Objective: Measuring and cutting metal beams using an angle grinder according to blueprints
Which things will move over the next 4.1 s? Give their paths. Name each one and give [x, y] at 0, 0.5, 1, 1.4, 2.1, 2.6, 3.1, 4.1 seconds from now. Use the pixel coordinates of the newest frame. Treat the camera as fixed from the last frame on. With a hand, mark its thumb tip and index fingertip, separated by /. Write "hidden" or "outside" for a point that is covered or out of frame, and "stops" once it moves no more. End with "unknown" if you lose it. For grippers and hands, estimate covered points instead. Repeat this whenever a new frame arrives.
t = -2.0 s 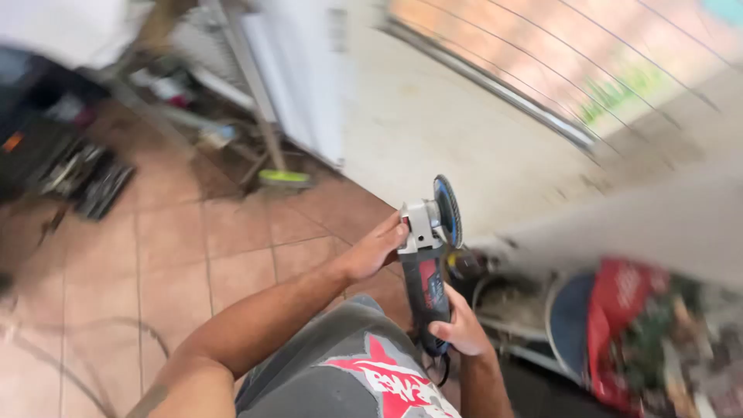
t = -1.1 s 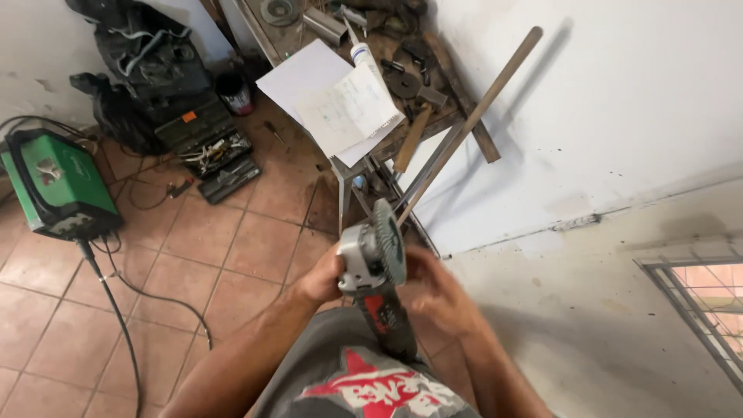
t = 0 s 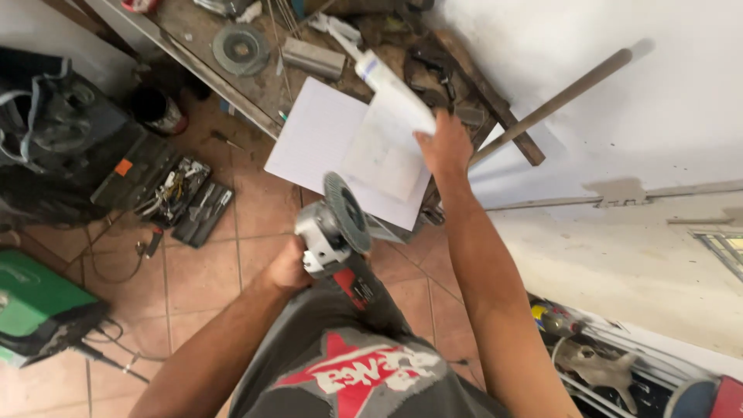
angle grinder: [351, 279] [357, 267] [378, 251] [355, 234] [379, 285] [373, 284] [377, 287] [380, 284]
blue-grey flap disc: [347, 212] [335, 204] [364, 187] [371, 174] [433, 231] [408, 226] [410, 237] [411, 237]
black grinder lock nut: [354, 214] [337, 201] [365, 184] [375, 177] hidden hidden [412, 221] [403, 214]
spiral notepad with blueprint sketch: [391, 142] [341, 79] [335, 96] stops
left hand: [328, 247]/[359, 233] [290, 245]/[335, 212] [333, 227]/[375, 203] [340, 221]/[380, 210] [393, 236]/[407, 247] [380, 215]/[409, 237] [371, 220]/[411, 239] [355, 210]/[413, 237]
right hand: [418, 133]/[437, 115] [393, 52]/[388, 52] [405, 143]/[416, 96] [395, 213]/[406, 152] [443, 233]/[455, 199] [375, 248]/[411, 180] [414, 232]/[408, 212] [401, 226]/[409, 200]

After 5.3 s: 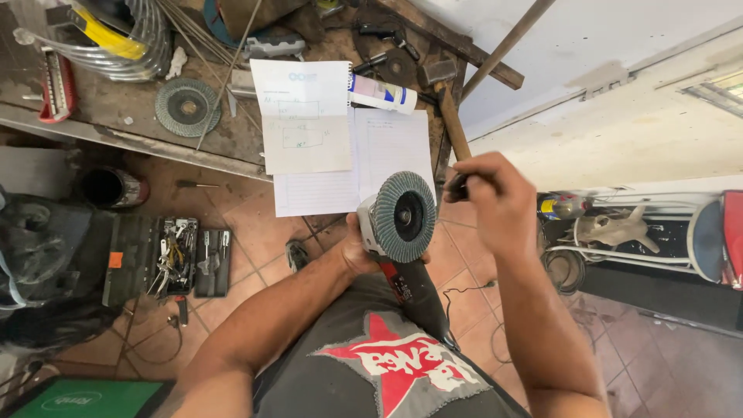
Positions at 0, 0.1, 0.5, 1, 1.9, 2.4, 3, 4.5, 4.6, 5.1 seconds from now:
angle grinder: [401, 269] [401, 271] [388, 245] [389, 218] [400, 242] [397, 260] stops
blue-grey flap disc: [405, 216] [404, 216] [432, 156] [401, 154] stops
brown cutting disc: [397, 67] [397, 67] [397, 67] [400, 70] [378, 195] [381, 206] [377, 211] [385, 202] stops
black grinder lock nut: [456, 186] [458, 188] hidden hidden hidden hidden [378, 212] [390, 203] stops
left hand: [345, 212]/[414, 211] [345, 213]/[414, 210] [328, 209]/[397, 195] [315, 205]/[376, 178] [341, 196]/[395, 181] [336, 213]/[405, 204] [341, 210]/[403, 203] [346, 213]/[404, 197] stops
right hand: [467, 177]/[455, 170] [463, 172]/[449, 169] [458, 143]/[461, 146] [413, 92]/[407, 75] [390, 226]/[382, 191] [393, 232]/[388, 177] [377, 225]/[382, 218] [395, 223]/[392, 199] [395, 217]/[390, 201] [385, 218]/[395, 188]

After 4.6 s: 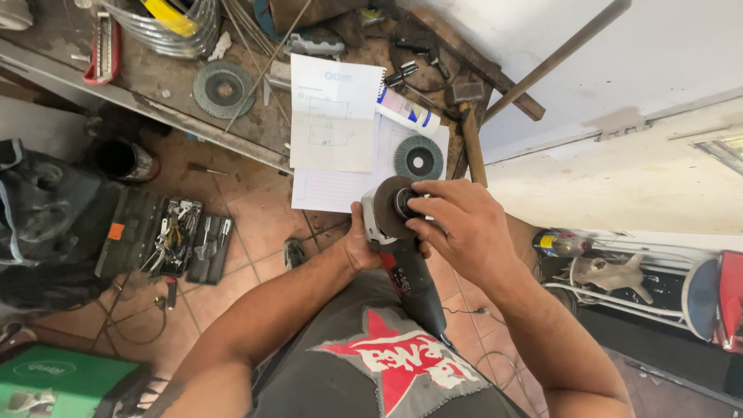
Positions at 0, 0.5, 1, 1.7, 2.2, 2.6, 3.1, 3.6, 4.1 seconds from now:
angle grinder: [404, 265] [403, 266] [405, 268] [404, 267] [417, 261] [404, 289] [404, 388] outside outside
brown cutting disc: [396, 206] [400, 208] [402, 211] [401, 214] [425, 210] [435, 246] [442, 376] outside outside
left hand: [358, 211]/[416, 206] [356, 211]/[416, 205] [360, 210]/[423, 206] [363, 210]/[419, 207] [370, 206]/[425, 197] [430, 213]/[476, 231] [438, 339]/[436, 384] outside outside
right hand: [408, 218]/[406, 201] [399, 218]/[413, 190] [406, 234]/[404, 181] [399, 274]/[415, 198] [423, 233]/[419, 183] [443, 263]/[469, 210] outside/[513, 406] outside outside

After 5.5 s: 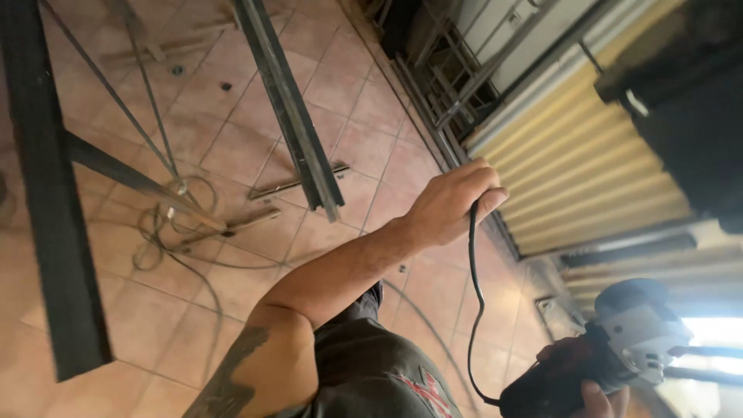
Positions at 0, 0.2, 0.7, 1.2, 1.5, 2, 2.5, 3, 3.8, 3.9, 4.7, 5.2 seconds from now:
angle grinder: hidden hidden [559, 86] outside outside outside outside outside outside outside outside outside
brown cutting disc: hidden hidden [557, 35] outside outside outside outside outside outside outside outside outside
long grey steel bar: [284, 104] [284, 104] [284, 104] [284, 104] [284, 104] [284, 104] [284, 104] [238, 1] outside outside outside outside
left hand: [509, 193]/[491, 196] [523, 69]/[510, 86] [446, 12]/[438, 25] [379, 14]/outside outside outside outside outside outside outside outside outside

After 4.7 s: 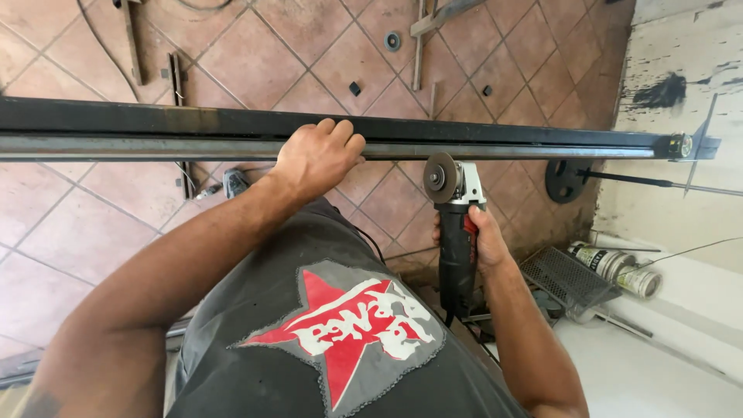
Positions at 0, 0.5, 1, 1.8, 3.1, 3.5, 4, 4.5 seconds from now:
left hand: [359, 152]/[348, 150] [356, 158]/[357, 139] [366, 159]/[358, 143] [368, 156]/[360, 143] [373, 158]/[362, 143] stops
right hand: [468, 206]/[456, 207] [471, 206]/[453, 209] [475, 198]/[449, 207] stops

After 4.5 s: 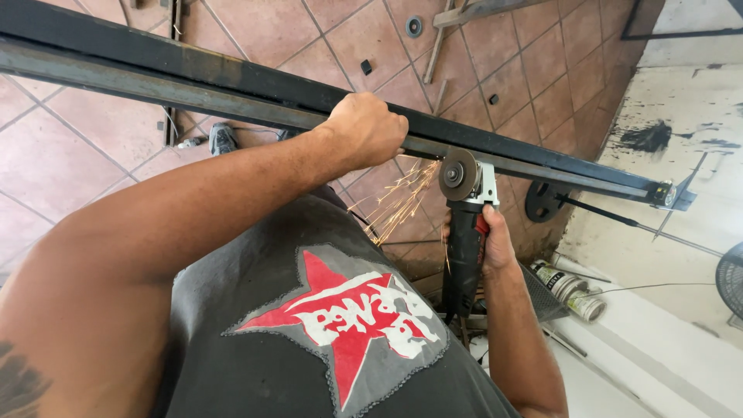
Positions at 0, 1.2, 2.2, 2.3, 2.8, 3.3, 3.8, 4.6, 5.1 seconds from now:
brown cutting disc: [457, 174] [460, 183] [455, 173] [458, 172] [459, 169] [460, 168] [459, 168] [461, 163] [462, 160]
black grinder lock nut: [453, 174] [457, 183] [450, 173] [453, 172] [456, 169] [455, 168] [455, 167] [457, 163] [457, 159]
right hand: [487, 203]/[453, 210] [487, 213]/[459, 214] [483, 202]/[454, 208] [486, 200]/[452, 208] [487, 197]/[452, 205] [487, 196]/[450, 203] [487, 196]/[452, 202] [489, 193]/[453, 198] [489, 188]/[454, 193]

